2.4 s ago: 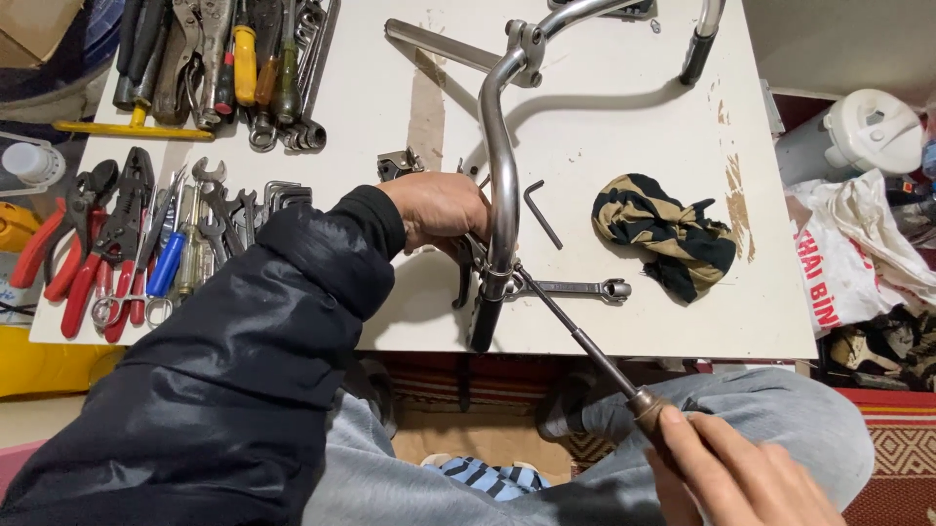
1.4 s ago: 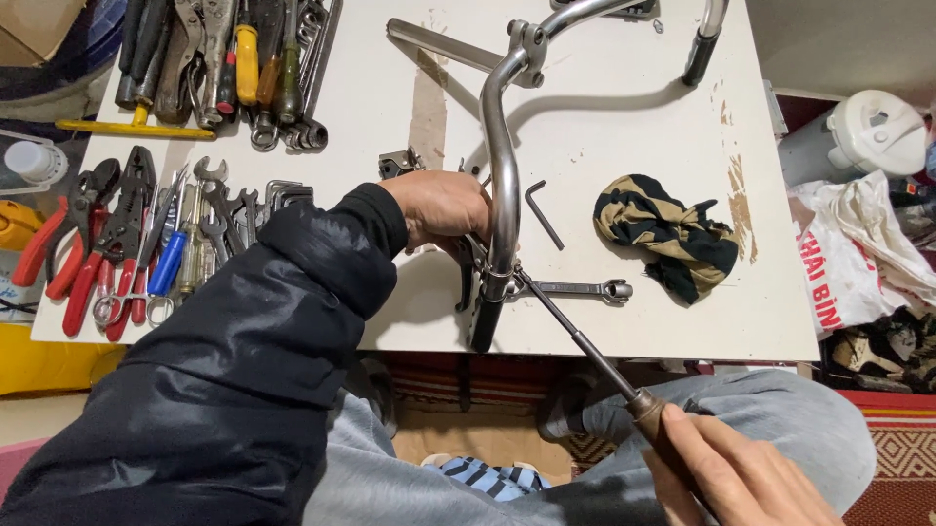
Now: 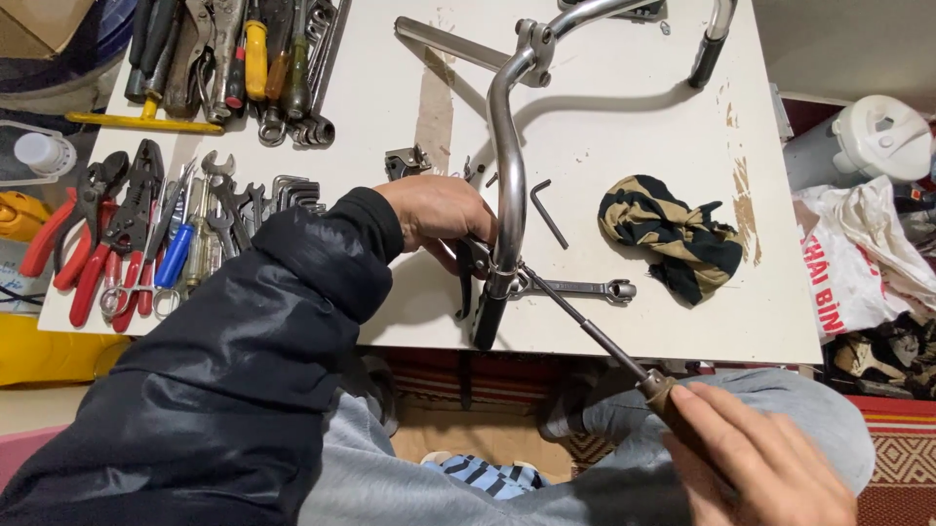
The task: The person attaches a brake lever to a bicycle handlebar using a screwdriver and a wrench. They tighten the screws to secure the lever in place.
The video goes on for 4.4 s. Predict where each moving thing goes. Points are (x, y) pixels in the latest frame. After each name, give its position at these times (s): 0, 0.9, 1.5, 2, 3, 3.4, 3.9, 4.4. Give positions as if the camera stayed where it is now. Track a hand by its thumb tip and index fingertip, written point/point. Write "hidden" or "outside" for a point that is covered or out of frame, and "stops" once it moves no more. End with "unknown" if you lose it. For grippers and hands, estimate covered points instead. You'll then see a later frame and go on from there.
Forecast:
left hand: (494, 245)/(505, 259) (485, 243)/(485, 242) (482, 240)/(474, 239) (483, 243)/(493, 250) (477, 236)/(487, 242) (491, 240)/(489, 258) (491, 242)/(503, 266) (482, 244)/(497, 261)
right hand: (670, 420)/(678, 388) (693, 426)/(705, 399) (716, 387)/(692, 406) (674, 423)/(688, 377) (661, 433)/(670, 394) (652, 413)/(680, 379) (682, 426)/(665, 388) (657, 438)/(664, 387)

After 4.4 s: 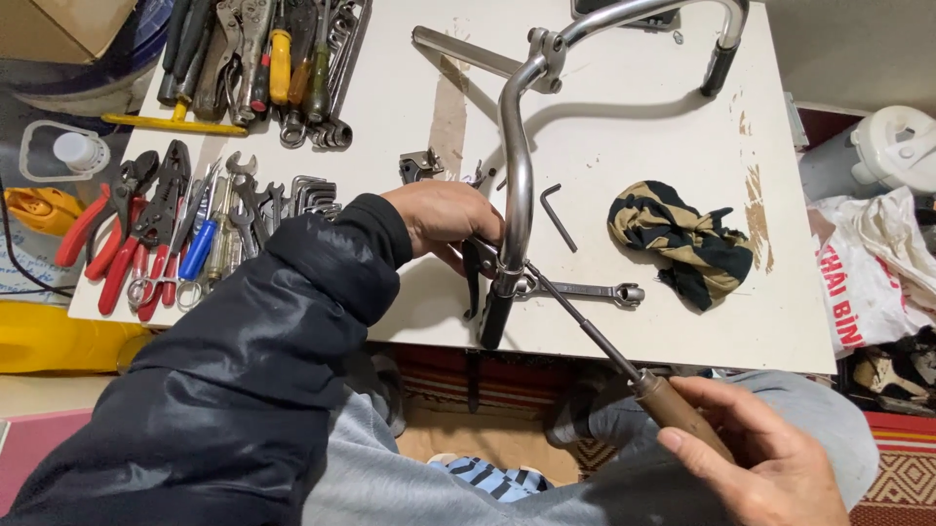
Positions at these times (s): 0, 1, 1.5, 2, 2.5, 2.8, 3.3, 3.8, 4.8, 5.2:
wooden-handled screwdriver: (633, 376) (617, 385) stops
right hand: (663, 439)/(671, 388) (643, 452)/(649, 401) (645, 454)/(650, 403) (642, 453)/(650, 404) (644, 456)/(650, 405) stops

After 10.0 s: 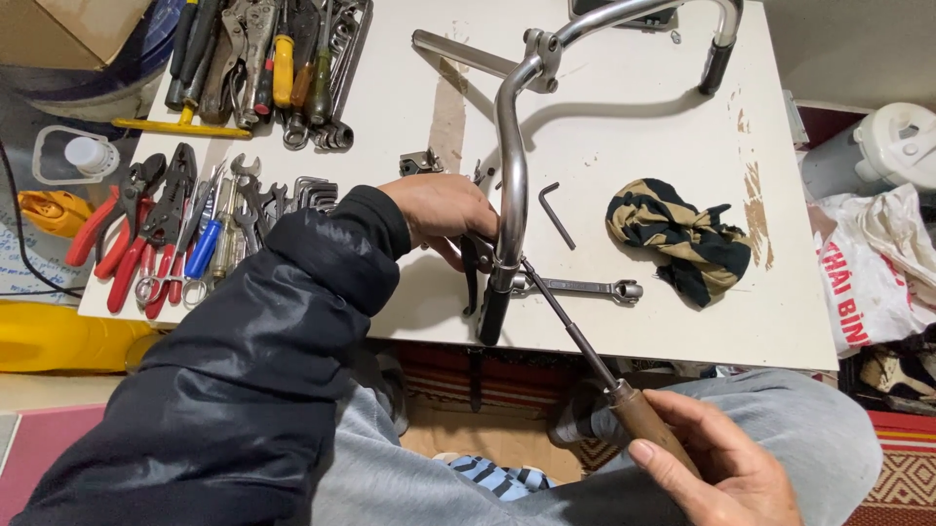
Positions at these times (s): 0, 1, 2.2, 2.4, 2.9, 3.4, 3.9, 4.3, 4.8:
left hand: (501, 239)/(501, 257) (502, 239)/(500, 252) (496, 238)/(498, 251) (502, 239)/(505, 255) (503, 237)/(499, 255) (506, 240)/(502, 259) (501, 240)/(509, 252) (495, 238)/(503, 250) (500, 238)/(489, 241)

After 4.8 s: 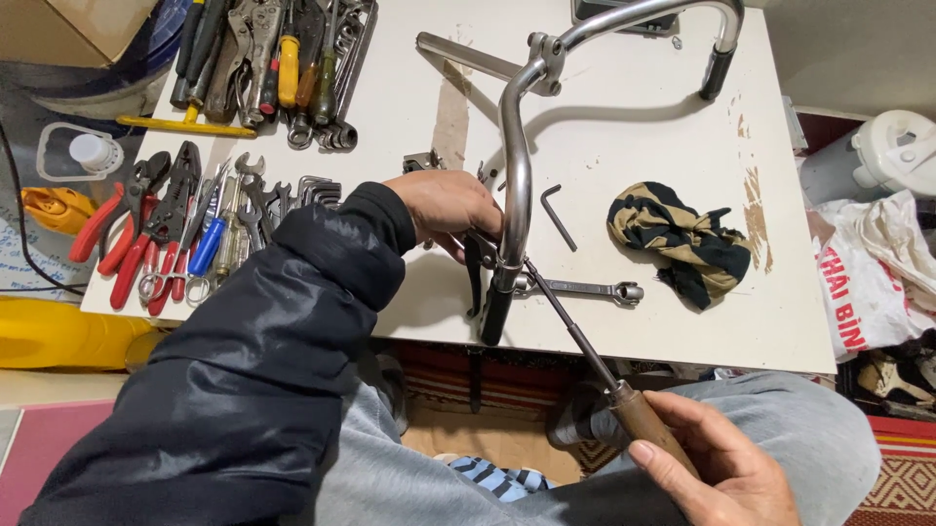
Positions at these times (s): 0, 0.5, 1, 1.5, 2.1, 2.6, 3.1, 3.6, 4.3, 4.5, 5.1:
wooden-handled screwdriver: (613, 384) (612, 385) (612, 385) (613, 386) (613, 385) (612, 385) (613, 385) (612, 385) (623, 379) (629, 371) (638, 365)
left hand: (503, 237)/(493, 240) (511, 238)/(502, 252) (515, 233)/(499, 249) (515, 239)/(524, 245) (506, 239)/(506, 247) (503, 232)/(508, 247) (508, 243)/(508, 245) (502, 239)/(509, 243) (500, 241)/(508, 239) (491, 242)/(501, 242) (490, 243)/(501, 243)
right hand: (635, 454)/(644, 400) (636, 452)/(643, 399) (636, 453)/(643, 400) (635, 454)/(643, 401) (635, 453)/(642, 400) (634, 453)/(643, 400) (636, 453)/(643, 400) (632, 450)/(643, 400) (638, 444)/(657, 403) (650, 415)/(663, 386) (692, 407)/(683, 401)

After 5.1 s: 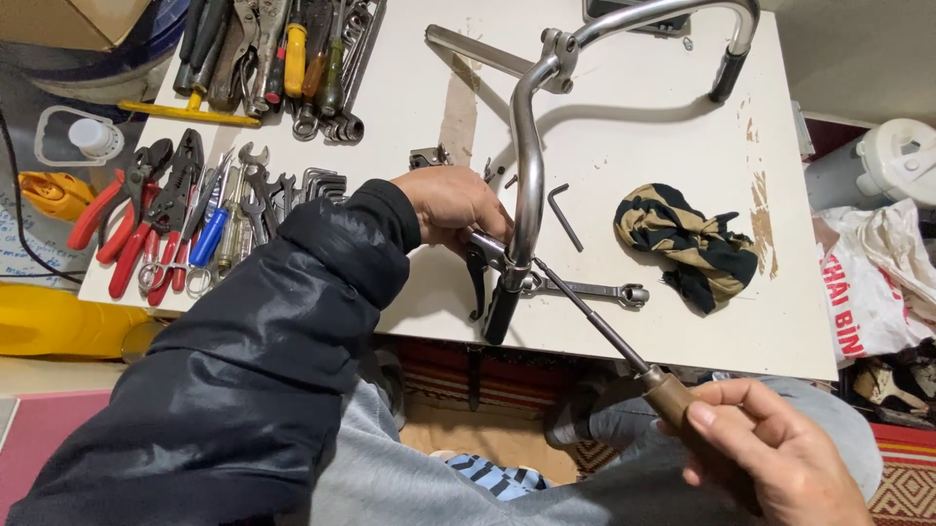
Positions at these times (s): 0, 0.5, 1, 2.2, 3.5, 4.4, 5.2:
wooden-handled screwdriver: (643, 368) (643, 367) (653, 354) (658, 346) (654, 353) (660, 343) (666, 326)
right hand: (697, 413)/(688, 406) (696, 421)/(684, 395) (681, 420)/(698, 378) (699, 408)/(707, 357) (701, 412)/(708, 396) (708, 403)/(721, 373) (735, 387)/(745, 344)

